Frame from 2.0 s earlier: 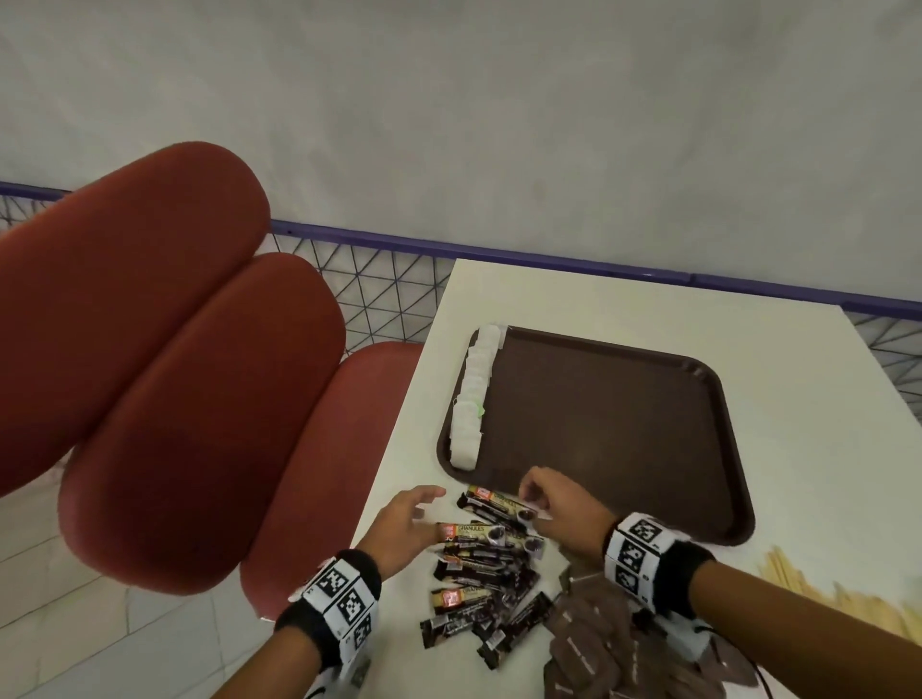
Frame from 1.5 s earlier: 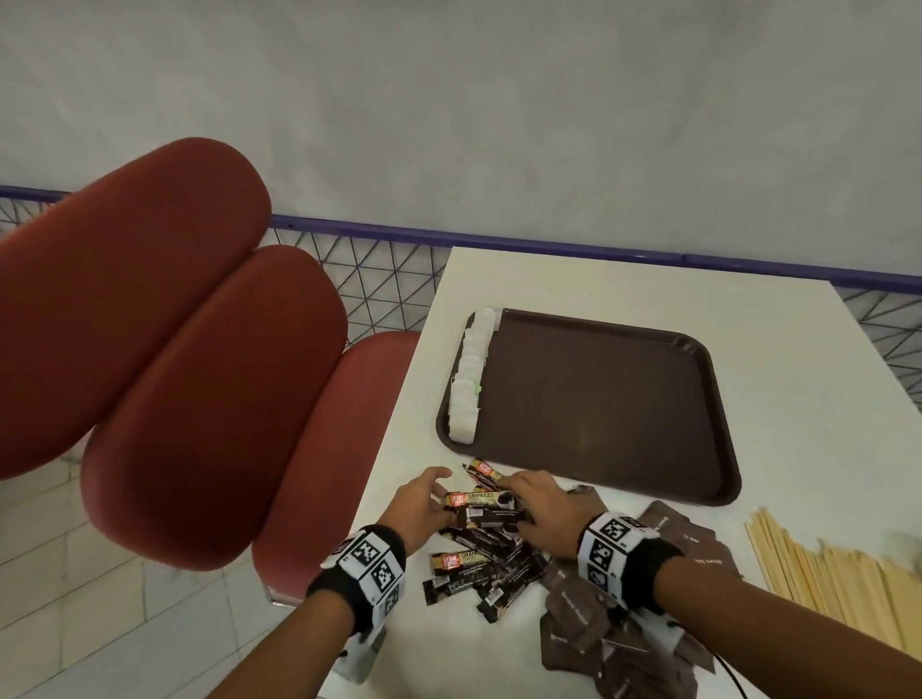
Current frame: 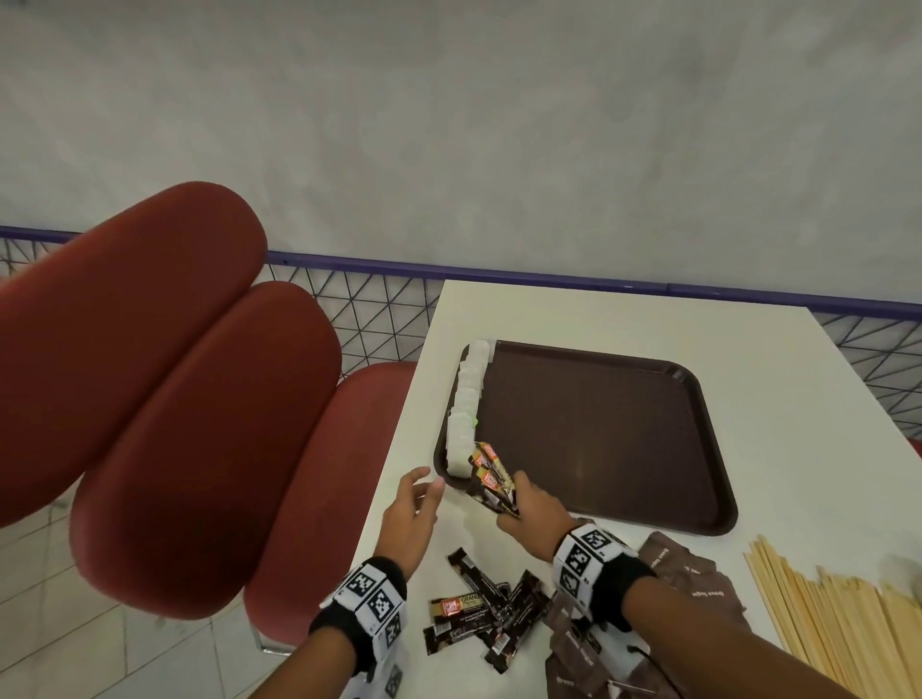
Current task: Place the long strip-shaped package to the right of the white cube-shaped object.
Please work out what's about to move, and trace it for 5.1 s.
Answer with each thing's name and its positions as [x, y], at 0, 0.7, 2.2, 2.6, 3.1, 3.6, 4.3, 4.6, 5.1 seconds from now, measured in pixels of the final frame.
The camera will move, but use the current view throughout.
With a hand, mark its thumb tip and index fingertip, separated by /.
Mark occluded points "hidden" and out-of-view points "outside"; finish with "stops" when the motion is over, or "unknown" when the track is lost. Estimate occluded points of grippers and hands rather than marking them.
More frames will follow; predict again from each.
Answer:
bunch of coffee stick packets: [491, 478] [475, 462] [469, 467] [464, 460] [438, 462] [423, 470] [426, 490] [425, 484] [437, 463]
gold and black coffee stick 1: hidden hidden [489, 444] [544, 418] [540, 372] [516, 359] [516, 369] [515, 369] [511, 362]
left hand: [438, 479]/[433, 467] [494, 451]/[503, 457] [491, 449]/[496, 449] [488, 452]/[484, 449] [464, 447]/[458, 446] [446, 462]/[441, 452] [450, 481]/[441, 469] [448, 477]/[440, 462] [462, 450]/[456, 446]
right hand: [497, 512]/[508, 488] [477, 492]/[492, 453] [503, 464]/[505, 456] [562, 437]/[567, 426] [560, 372]/[559, 368] [534, 359]/[542, 352] [530, 369]/[541, 354] [535, 366]/[550, 351] [512, 375]/[518, 371]

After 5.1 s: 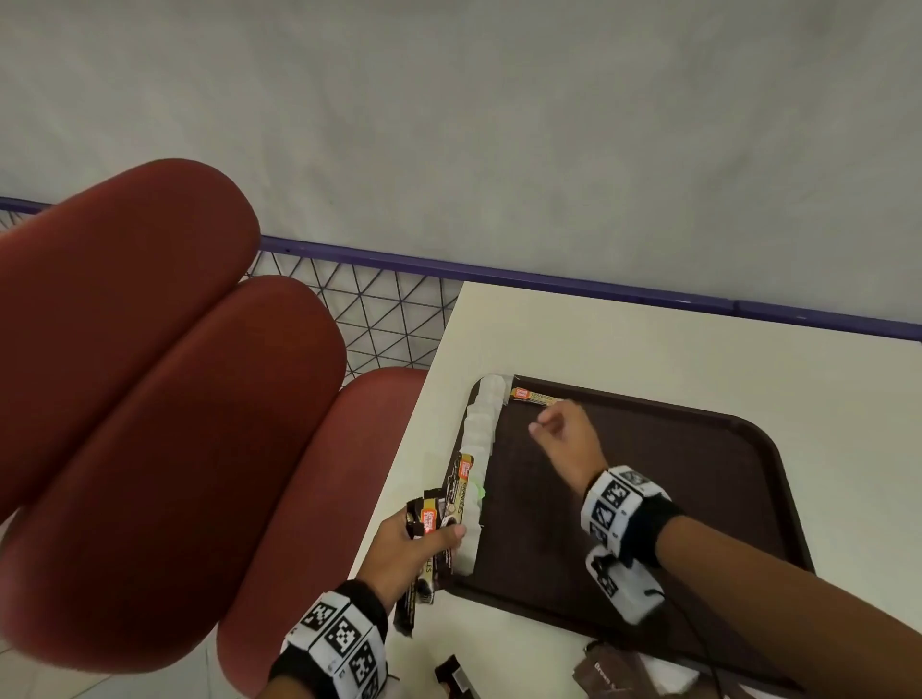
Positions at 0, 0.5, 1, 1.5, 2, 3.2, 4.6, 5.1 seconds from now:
bunch of coffee stick packets: [429, 542] [460, 544] [420, 543] [395, 532] [404, 530] [425, 539] [397, 538] [419, 533]
gold and black coffee stick 2: [460, 487] [492, 478] [535, 413] [525, 408] [526, 407] [534, 409] stops
gold and black coffee stick 3: hidden hidden hidden hidden hidden [479, 494] [525, 422] [532, 424]
left hand: [462, 528]/[455, 517] [497, 526]/[487, 499] [446, 506]/[443, 503] [423, 500]/[414, 494] [428, 494]/[419, 494] [447, 490]/[443, 485] [408, 479]/[406, 500] [441, 477]/[437, 494]
right hand: [534, 423]/[541, 418] [489, 494]/[499, 485] [552, 418]/[546, 412] [545, 403]/[541, 391] [539, 407]/[535, 389] [479, 503]/[475, 472] [527, 417]/[529, 402] [428, 540]/[446, 525]

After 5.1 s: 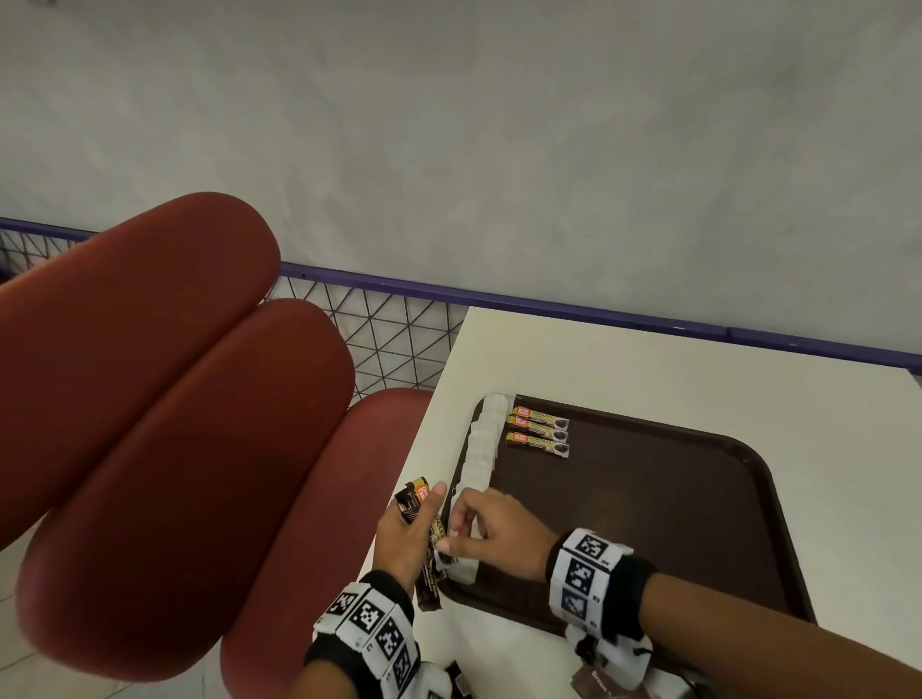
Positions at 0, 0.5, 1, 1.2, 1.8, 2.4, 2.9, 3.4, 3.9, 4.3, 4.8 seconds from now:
bunch of coffee stick packets: [425, 539] [437, 559] [415, 563] [406, 566] [404, 559] [414, 556] [434, 544] [425, 563] [405, 569] stops
gold and black coffee stick 4: hidden [462, 529] [536, 462] [533, 451] stops
gold and black coffee stick 5: hidden hidden hidden hidden hidden hidden [444, 532] [502, 482] [533, 467] stops
left hand: [446, 486]/[442, 503] [462, 495]/[461, 516] [440, 499]/[431, 530] [430, 503]/[420, 532] [426, 495]/[417, 523] [429, 490]/[425, 521] [439, 483]/[443, 500] [435, 492]/[439, 508] [415, 496]/[419, 509] stops
right hand: [434, 544]/[450, 530] [474, 548]/[476, 535] [553, 463]/[552, 450] [550, 453]/[551, 441] [546, 457]/[545, 434] [531, 459]/[530, 436] [449, 551]/[464, 559] [536, 490]/[535, 494] [560, 467]/[562, 480] [562, 466]/[560, 475] [544, 475]/[535, 458]

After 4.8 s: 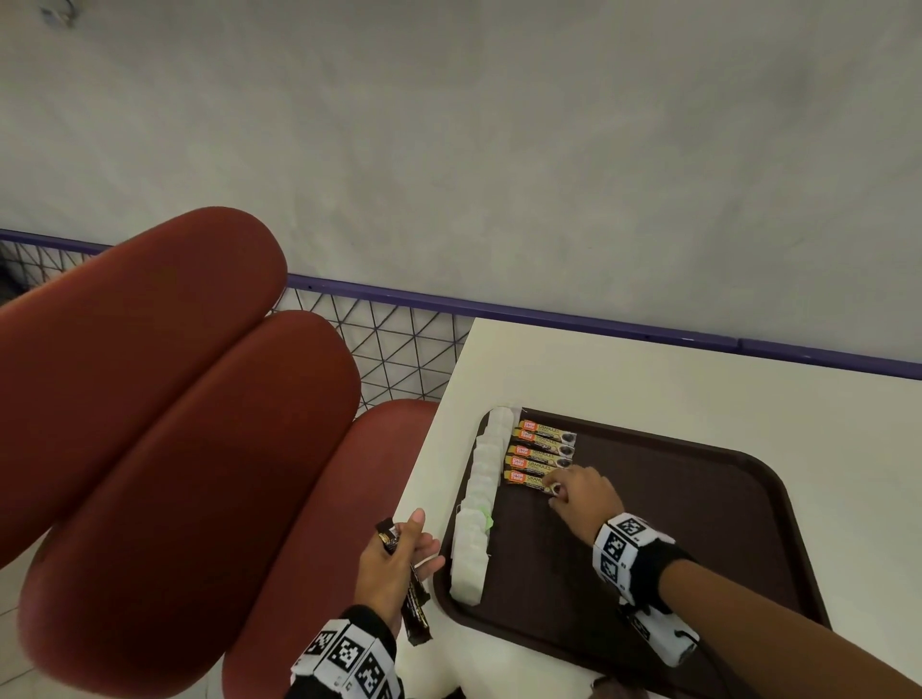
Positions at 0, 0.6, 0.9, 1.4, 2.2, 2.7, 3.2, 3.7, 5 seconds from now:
bunch of coffee stick packets: [408, 584] [429, 564] [436, 552] [420, 552] hidden hidden hidden hidden hidden
gold and black coffee stick 6: hidden hidden [455, 575] [506, 537] [528, 512] [534, 499] stops
gold and black coffee stick 7: hidden hidden hidden hidden [417, 558] [412, 564] [450, 551] [482, 539] [527, 514]
left hand: [421, 512]/[422, 525] [427, 494]/[433, 514] [435, 491]/[445, 517] [427, 495]/[435, 511] [419, 519]/[437, 521] [408, 526]/[417, 526] [437, 537]/[428, 525] [464, 539]/[453, 512] outside/[436, 662]
right hand: [551, 491]/[542, 474] [479, 576]/[493, 572] [451, 604]/[458, 621] [518, 552]/[509, 535] [547, 527]/[549, 507] [548, 503]/[551, 484] [511, 517]/[513, 499] [498, 552]/[489, 519] [533, 623]/[526, 601]

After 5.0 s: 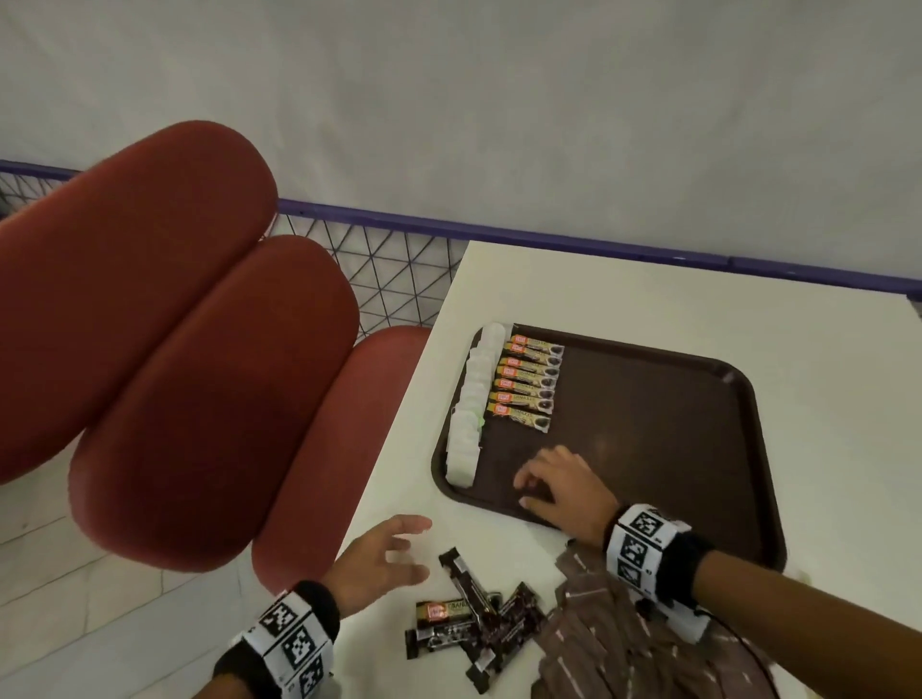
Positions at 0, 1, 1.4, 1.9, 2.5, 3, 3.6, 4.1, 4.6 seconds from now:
small bunch of coffee stick packets: [473, 620] [486, 591] [420, 510] [430, 478] [382, 492] [368, 502] [368, 502] [375, 489] [399, 473]
gold and black coffee stick 8: hidden hidden [513, 510] [493, 488] [530, 438] [516, 431] stops
gold and black coffee stick 9: hidden hidden [508, 537] [497, 524] [446, 513] [432, 522] [431, 524] [438, 508] [468, 490]
left hand: [432, 574]/[435, 527] [455, 602]/[458, 563] [423, 531]/[422, 522] [469, 493]/[456, 481] [424, 505]/[403, 493] [411, 516]/[390, 505] [409, 516]/[389, 504] [415, 501]/[396, 484] [438, 482]/[420, 466]
right hand: [518, 496]/[513, 481] [516, 616]/[535, 606] [522, 523]/[531, 546] [499, 502]/[502, 525] [547, 448]/[543, 432] [529, 439]/[530, 418] [522, 428]/[521, 393] [501, 441]/[494, 414] [480, 495]/[472, 475]

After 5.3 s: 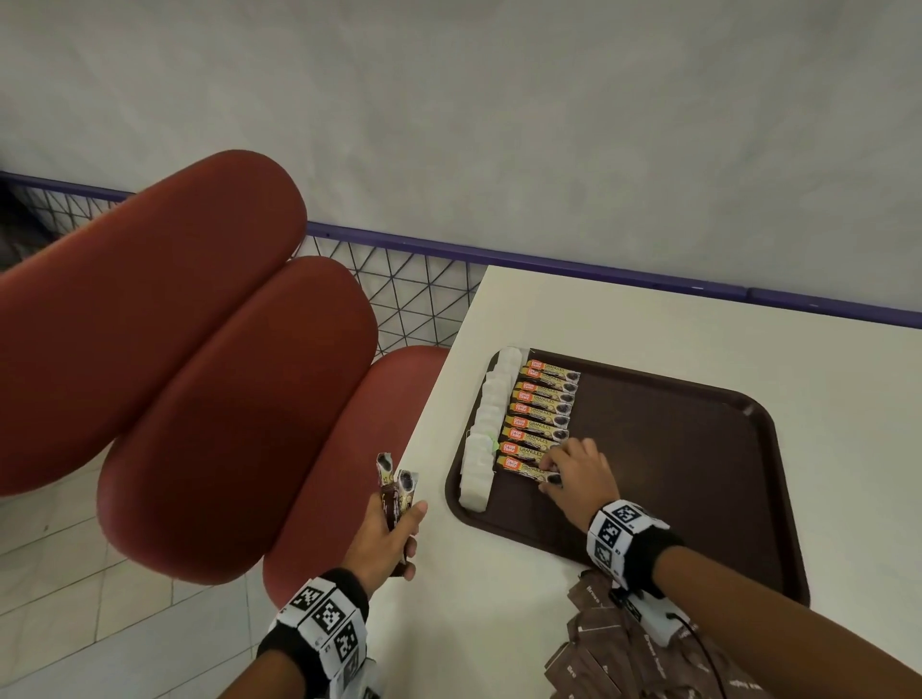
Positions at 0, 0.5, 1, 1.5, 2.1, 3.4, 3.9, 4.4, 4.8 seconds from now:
small bunch of coffee stick packets: [395, 504] [417, 510] [447, 488] [457, 494] [446, 473] [419, 505] [435, 495] [441, 496] [447, 505]
gold and black coffee stick 10: hidden hidden [460, 498] [475, 506] [514, 479] [527, 488] [514, 483] stops
gold and black coffee stick 11: hidden hidden hidden hidden hidden [435, 495] [464, 497] [475, 504] [497, 516]
left hand: [425, 504]/[412, 504] [428, 508]/[436, 504] [465, 490]/[465, 483] [478, 497]/[483, 497] [465, 480]/[466, 488] [443, 508]/[420, 512] [470, 510]/[451, 505] [479, 517]/[467, 505] [477, 513]/[476, 507]
right hand: [538, 477]/[539, 458] [536, 474]/[535, 453] [479, 522]/[488, 521] [501, 489]/[478, 457] [533, 482]/[527, 457] [536, 496]/[542, 466] [506, 501]/[492, 467] [502, 499]/[485, 479] [518, 535]/[507, 511]

